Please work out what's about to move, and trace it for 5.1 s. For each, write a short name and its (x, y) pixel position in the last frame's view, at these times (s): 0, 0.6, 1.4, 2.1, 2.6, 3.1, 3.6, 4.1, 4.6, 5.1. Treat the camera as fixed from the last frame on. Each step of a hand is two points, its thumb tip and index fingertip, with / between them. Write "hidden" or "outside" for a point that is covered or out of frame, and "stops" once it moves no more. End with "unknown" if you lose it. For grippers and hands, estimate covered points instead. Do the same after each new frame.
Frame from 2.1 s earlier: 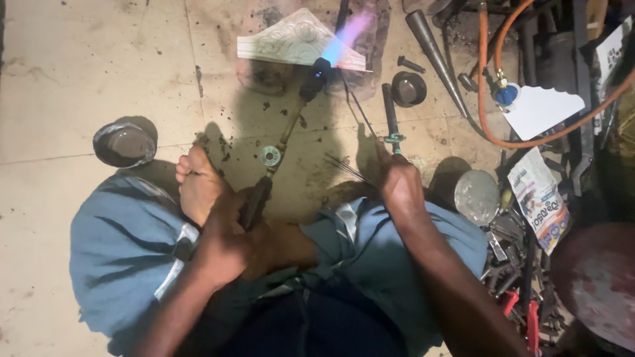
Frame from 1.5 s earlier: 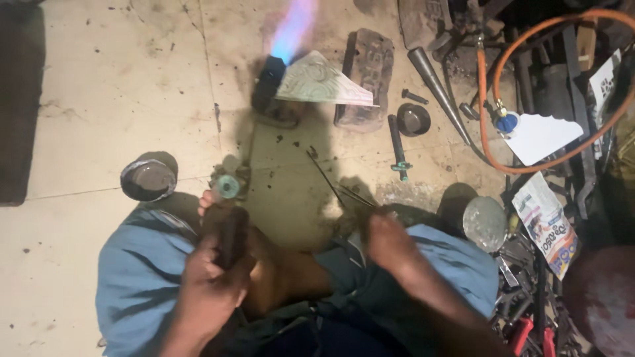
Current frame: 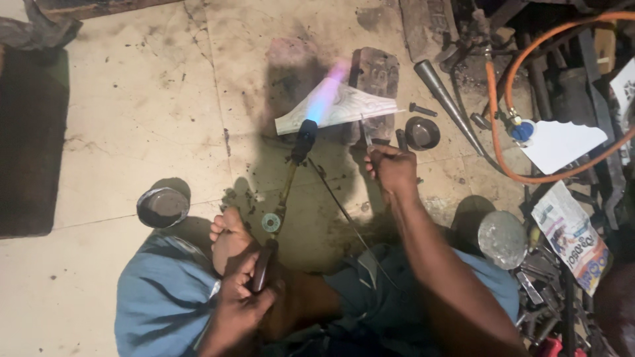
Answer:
gas torch with wooden handle: (276, 221) (283, 233) (279, 237) (280, 238) (282, 240) (292, 240) (326, 256) (251, 229) (252, 202) (253, 209)
metal tweezers: (368, 142) (392, 155) (379, 160) (374, 162) (374, 165) (389, 170) (340, 248) (239, 206) (333, 234) (391, 266)
embossed triangular silver plate: (333, 107) (350, 126) (350, 138) stops
small metal cup of flux: (163, 206) (163, 206) (163, 206) (163, 206) (163, 206) (163, 206) (163, 206) (163, 206) (163, 206) (177, 219)
left hand: (278, 287)/(276, 258) (285, 299)/(283, 282) (281, 302)/(280, 276) (282, 301)/(281, 278) (283, 304)/(283, 282) (285, 307)/(284, 274) (305, 313)/(306, 282) (255, 262)/(247, 243) (251, 242)/(244, 237) (188, 260)/(131, 209)
right hand: (369, 151)/(365, 150) (399, 165)/(401, 160) (387, 182)/(381, 161) (382, 183)/(376, 161) (381, 186)/(375, 160) (396, 187)/(396, 166) (335, 266)/(343, 235) (246, 221)/(251, 203) (332, 257)/(341, 242) (401, 282)/(395, 268)

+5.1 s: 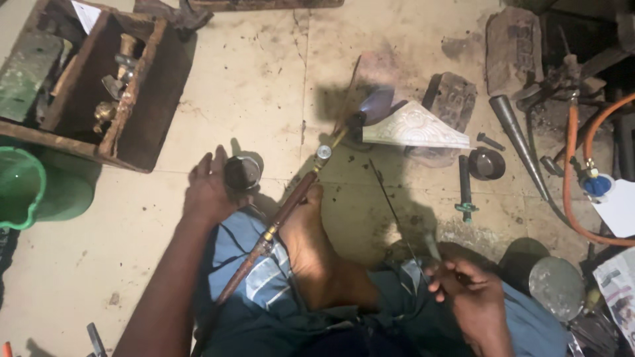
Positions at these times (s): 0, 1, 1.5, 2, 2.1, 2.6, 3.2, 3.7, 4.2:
metal tweezers: (434, 253) (347, 252) (311, 262) (306, 268) (305, 269) (307, 274) (314, 275) (305, 276) (310, 277)
small metal cup of flux: (241, 174) (275, 237) (283, 261) (286, 268) (286, 268) (286, 274) stops
left hand: (251, 200)/(219, 144) (273, 274)/(241, 193) (282, 301)/(245, 215) (285, 306)/(249, 221) (286, 308)/(251, 222) (284, 315)/(249, 229) (286, 317)/(249, 231) (286, 317)/(244, 232) (289, 320)/(244, 235)
right hand: (441, 270)/(438, 256) (393, 285)/(374, 261) (348, 305)/(329, 286) (344, 305)/(322, 284) (341, 311)/(322, 288) (347, 312)/(319, 294) (350, 308)/(331, 285) (341, 311)/(319, 287) (341, 313)/(327, 298)

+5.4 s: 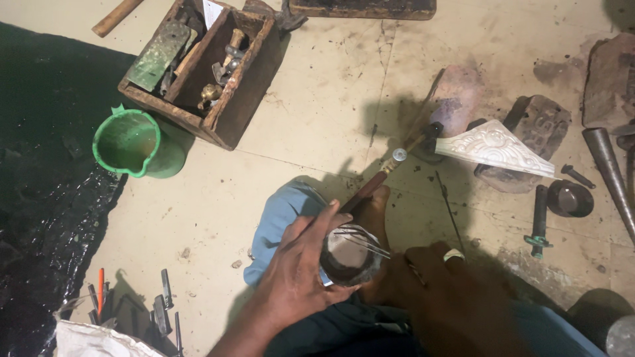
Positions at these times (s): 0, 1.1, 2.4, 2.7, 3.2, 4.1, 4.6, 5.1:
metal tweezers: (381, 253) (376, 250) (369, 249) (370, 250) (366, 248) (377, 262) (529, 228) (532, 185)
small metal cup of flux: (350, 254) (348, 251) (343, 248) (342, 248) (339, 247) (343, 246) (305, 200) (319, 152)
left hand: (356, 286)/(329, 201) (355, 284)/(319, 201) (349, 279)/(309, 197) (346, 280)/(308, 197) (347, 280)/(305, 197) (339, 278)/(320, 202) (327, 224)/(278, 168) (329, 169)/(312, 132)
right hand: (403, 289)/(398, 259) (401, 293)/(388, 258) (399, 292)/(384, 262) (399, 293)/(387, 266) (397, 294)/(382, 264) (407, 302)/(390, 281) (541, 249)/(548, 237) (541, 207)/(547, 201)

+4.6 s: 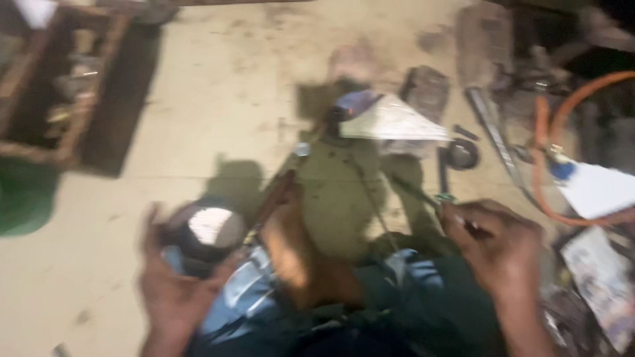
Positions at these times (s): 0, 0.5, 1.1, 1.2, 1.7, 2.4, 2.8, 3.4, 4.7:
metal tweezers: (435, 203) (434, 154) (427, 151) (427, 151) (426, 150) (416, 142) (415, 144) (406, 144) (406, 144)
small metal cup of flux: (206, 233) (223, 166) (230, 164) (231, 165) (230, 169) (227, 169) (226, 168) (221, 167) (220, 167)
left hand: (239, 253)/(161, 205) (239, 182)/(208, 145) (242, 185)/(218, 146) (242, 186)/(218, 146) (240, 191)/(216, 153) (239, 188)/(213, 154) (238, 189)/(213, 153) (233, 188)/(204, 154) (232, 188)/(202, 155)
right hand: (448, 222)/(451, 209) (444, 173)/(448, 167) (441, 170)/(440, 164) (440, 170)/(440, 163) (436, 168)/(439, 162) (423, 156)/(427, 152) (420, 158)/(424, 152) (413, 160)/(416, 157) (412, 158)/(418, 154)

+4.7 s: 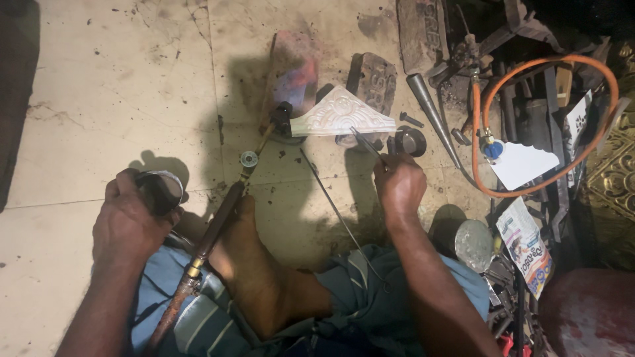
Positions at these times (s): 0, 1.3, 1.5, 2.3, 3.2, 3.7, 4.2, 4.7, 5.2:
gas torch with wooden handle: (249, 165) (249, 165) (249, 165) (320, 189) (335, 205) (340, 202) (334, 213) stops
metal tweezers: (371, 149) (382, 153) (396, 157) (379, 209) stops
long thin metal rod: (339, 216) (339, 216) (339, 216) (339, 216) (339, 216) (339, 216) (339, 216) (342, 200) (344, 183)
left hand: (178, 216)/(132, 180) (186, 215)/(139, 185) (189, 217)/(125, 161) (318, 275)/(300, 249) (319, 279)/(317, 243) (313, 283)/(318, 250) (316, 285)/(317, 258) (317, 288)/(317, 252) (319, 285)/(326, 244)
right hand: (378, 162)/(383, 157) (389, 165)/(394, 160) (400, 174)/(405, 170) (361, 227)/(375, 186) (347, 211)/(352, 207) (344, 217)/(349, 207) (380, 230)/(385, 218) (382, 251)/(380, 240) (388, 271)/(391, 246)

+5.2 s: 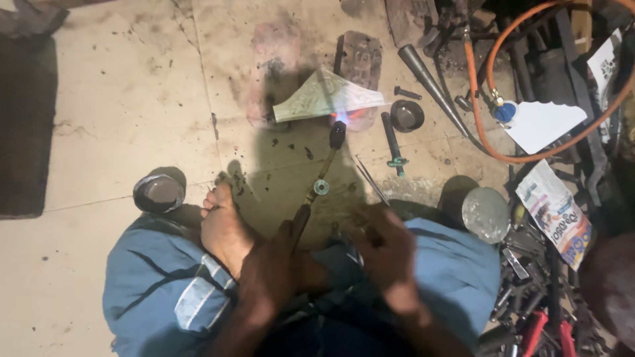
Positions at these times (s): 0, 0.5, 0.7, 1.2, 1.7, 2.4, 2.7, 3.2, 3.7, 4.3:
long thin metal rod: (311, 145) (306, 132) (304, 134) (363, 142) (411, 149) (404, 149) (404, 151) (405, 153) (407, 150) (406, 156)
left hand: (293, 250)/(300, 212) (293, 250)/(289, 235) (294, 252)/(289, 232) (290, 254)/(295, 219) (293, 251)/(286, 231) stops
right hand: (361, 233)/(359, 206) (316, 200)/(322, 182) (313, 199)/(320, 179) (367, 189)/(369, 167) (448, 185)/(443, 170) (443, 179)/(436, 171) (443, 182)/(435, 171) stops

